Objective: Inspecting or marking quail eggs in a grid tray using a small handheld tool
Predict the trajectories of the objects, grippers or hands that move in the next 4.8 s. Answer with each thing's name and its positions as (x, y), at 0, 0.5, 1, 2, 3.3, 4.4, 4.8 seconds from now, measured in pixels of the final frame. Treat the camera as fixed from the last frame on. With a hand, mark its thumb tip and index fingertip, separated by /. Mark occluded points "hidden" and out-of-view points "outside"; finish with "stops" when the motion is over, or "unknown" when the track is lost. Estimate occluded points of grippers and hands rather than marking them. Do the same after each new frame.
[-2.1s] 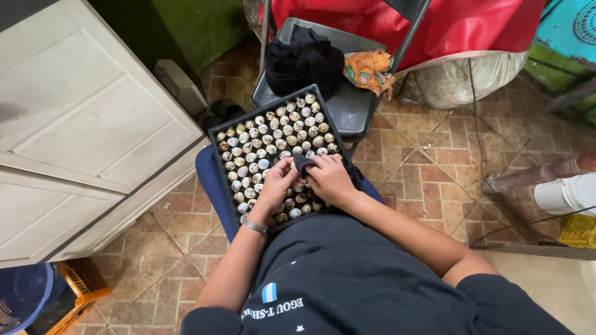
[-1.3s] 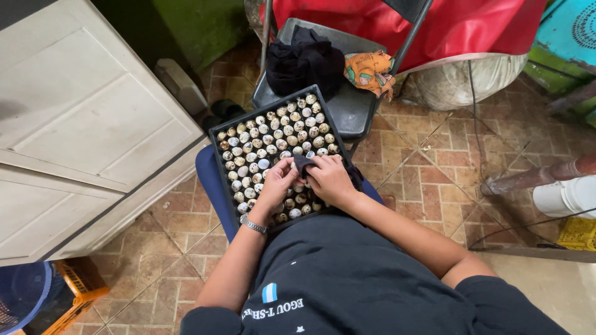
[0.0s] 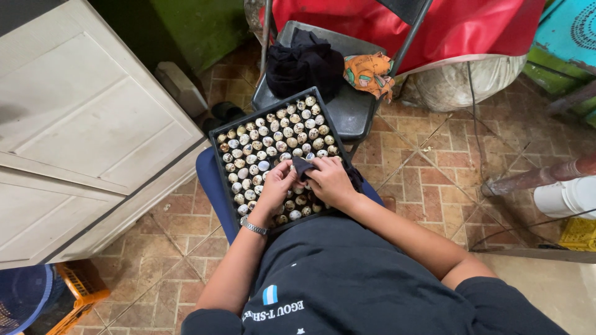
left hand: (299, 167)/(303, 162) (286, 161)/(296, 156) (289, 162)/(296, 152) (297, 169)/(299, 155) (296, 166)/(300, 160) stops

